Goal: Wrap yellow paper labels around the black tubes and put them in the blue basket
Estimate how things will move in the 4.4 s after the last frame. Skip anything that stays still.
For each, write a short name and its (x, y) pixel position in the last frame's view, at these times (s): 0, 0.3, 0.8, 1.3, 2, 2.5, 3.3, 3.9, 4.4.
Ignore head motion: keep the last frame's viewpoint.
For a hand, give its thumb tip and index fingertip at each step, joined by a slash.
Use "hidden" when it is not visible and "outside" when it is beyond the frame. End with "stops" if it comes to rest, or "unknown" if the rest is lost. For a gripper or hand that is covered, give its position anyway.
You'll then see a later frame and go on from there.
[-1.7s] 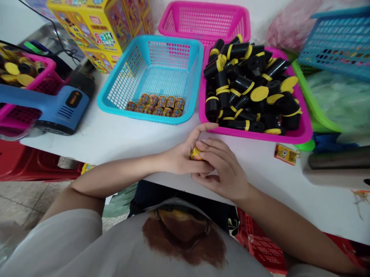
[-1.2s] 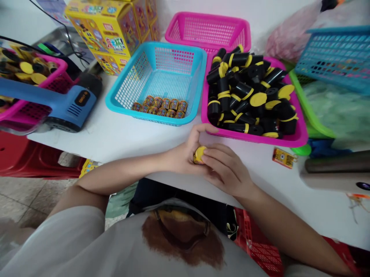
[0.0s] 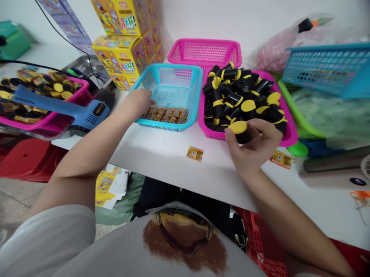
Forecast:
black tube with yellow cap: (240, 132) (237, 132) (230, 134) (229, 134) (241, 134) (225, 140) (204, 142) (205, 147) (200, 150)
yellow printed label: (195, 154) (195, 154) (197, 155) (195, 155) (209, 145) (207, 141) (201, 137) (201, 143) hidden
left hand: (163, 100)/(161, 99) (197, 157)/(202, 155) (191, 165)/(206, 171) (187, 165)/(198, 165) (213, 150)/(209, 152) (204, 145)/(215, 140) (210, 154)/(203, 116) (216, 158)/(211, 135) unknown
right hand: (225, 132)/(245, 125) (226, 133)/(233, 125) (221, 135)/(227, 127) (219, 136)/(225, 127) (239, 139)/(255, 122) (234, 140)/(223, 127) (209, 147)/(209, 132) (201, 157)/(204, 138) (198, 163)/(197, 149)

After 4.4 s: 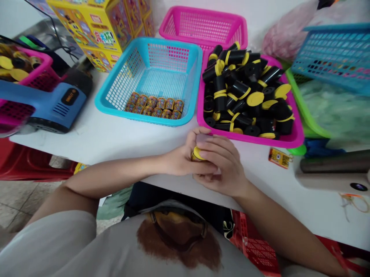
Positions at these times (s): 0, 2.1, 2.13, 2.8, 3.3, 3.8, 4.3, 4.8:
black tube with yellow cap: (198, 154) (181, 96) stops
black tube with yellow cap: hidden (237, 118) (237, 119) (238, 122) (266, 130) (244, 136) (225, 141) (212, 150)
yellow printed label: hidden (189, 155) (189, 155) (187, 154) (204, 137) (207, 148) (205, 144) (203, 150)
right hand: (195, 168)/(195, 155) (224, 121)/(234, 103) (223, 121)/(235, 104) (221, 126)/(235, 110) (237, 134)/(262, 129) unknown

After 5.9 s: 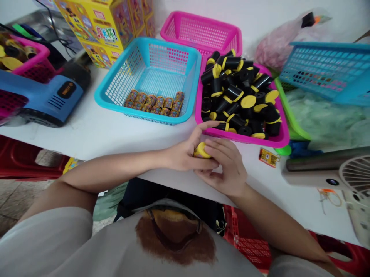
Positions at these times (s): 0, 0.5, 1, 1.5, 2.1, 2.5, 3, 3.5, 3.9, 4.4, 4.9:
black tube with yellow cap: (202, 152) (205, 142) (172, 77) (171, 94) stops
black tube with yellow cap: hidden hidden hidden (268, 116) (263, 114) (260, 114) (279, 109) (234, 140) (217, 143) (208, 145) (208, 141)
yellow printed label: hidden hidden (183, 156) (183, 156) (184, 156) (184, 156) (203, 147) (205, 147) (204, 145) (198, 146) (199, 141)
left hand: (221, 166)/(222, 124) (215, 157)/(208, 130) (178, 79)/(175, 77) (177, 95)/(176, 84) (181, 168)/(191, 167) (177, 165)/(189, 164) (207, 153)/(207, 151) (201, 146)/(211, 140) (207, 149)/(217, 138) (206, 156)/(222, 117) (207, 155)/(215, 111)
right hand: (196, 163)/(203, 148) (200, 153)/(206, 142) (231, 114)/(231, 111) (253, 114)/(269, 129) (249, 114)/(250, 118) (249, 113)/(247, 117) (263, 114)/(261, 115) (235, 143)/(233, 134) (213, 147)/(219, 135) stops

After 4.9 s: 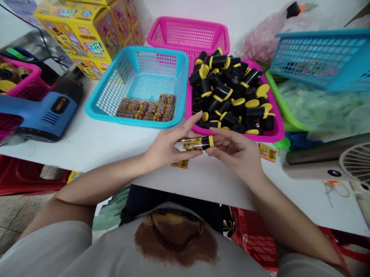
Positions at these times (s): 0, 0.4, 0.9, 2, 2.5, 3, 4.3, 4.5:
black tube with yellow cap: (199, 143) (198, 145) (192, 153) (158, 82) (154, 97) stops
black tube with yellow cap: hidden hidden hidden (263, 118) (262, 117) (262, 116) (221, 135) (223, 140)
yellow printed label: (192, 144) (195, 149) (188, 155) hidden hidden hidden hidden hidden
yellow printed label: hidden hidden hidden (180, 160) (180, 160) (184, 160) (195, 151) (195, 155)
left hand: (201, 157)/(204, 112) (208, 159)/(202, 120) (210, 166)/(201, 140) (167, 86)/(161, 75) (160, 100)/(153, 93) (180, 170)/(185, 172) (199, 151)/(201, 140) (197, 149)/(198, 150)
right hand: (205, 151)/(208, 135) (196, 157)/(199, 136) (190, 166)/(191, 152) (248, 115)/(254, 103) (245, 114)/(252, 103) (242, 115)/(251, 101) (225, 141)/(228, 124) (230, 144)/(233, 126)

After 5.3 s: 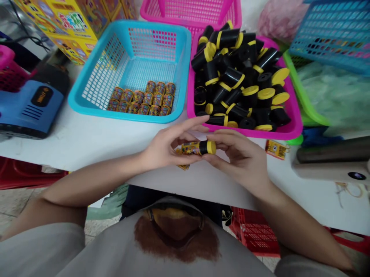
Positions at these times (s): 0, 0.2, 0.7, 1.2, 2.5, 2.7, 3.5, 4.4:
black tube with yellow cap: (201, 148) (201, 145) (202, 149) (195, 157) (140, 83) (140, 84) stops
black tube with yellow cap: hidden hidden hidden hidden (284, 103) (297, 98) (290, 99) (282, 105)
yellow printed label: (188, 148) (191, 148) (197, 153) hidden hidden hidden hidden hidden
left hand: (202, 161)/(209, 121) (200, 158)/(212, 137) (214, 162)/(200, 117) (215, 173)/(210, 119) (145, 85)/(141, 82) (148, 81)/(143, 70) (174, 179)/(187, 174) (177, 160)/(189, 158)
right hand: (205, 156)/(208, 137) (202, 154)/(211, 135) (200, 158)/(200, 141) (191, 173)/(190, 162) (267, 109)/(286, 90) (279, 105)/(298, 83) (277, 108)/(292, 86) (271, 109)/(279, 89)

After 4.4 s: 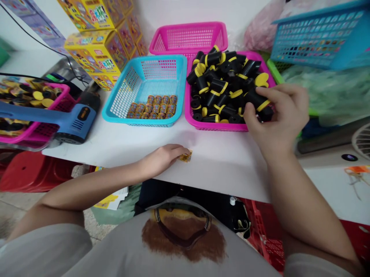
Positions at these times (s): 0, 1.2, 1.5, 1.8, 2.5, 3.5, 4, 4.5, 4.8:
black tube with yellow cap: (258, 101) (213, 132) (204, 137) (195, 141) (194, 141) (190, 146) (183, 126) (165, 115) (156, 109)
yellow printed label: (185, 155) (201, 145) (197, 141) (195, 143) (195, 145) hidden hidden hidden hidden
left hand: (181, 155)/(191, 154) (194, 150)/(203, 120) (194, 149)/(203, 117) (202, 152)/(203, 107) (209, 151)/(206, 123) (206, 160)/(206, 122) (196, 134)/(192, 120) (154, 89)/(145, 88) (155, 96)/(148, 95)
right hand: (249, 105)/(254, 90) (219, 134)/(218, 123) (208, 141)/(209, 128) (201, 150)/(202, 130) (195, 154)/(192, 132) (189, 161)/(187, 150) (209, 136)/(216, 116) (252, 112)/(255, 108) (255, 112)/(258, 111)

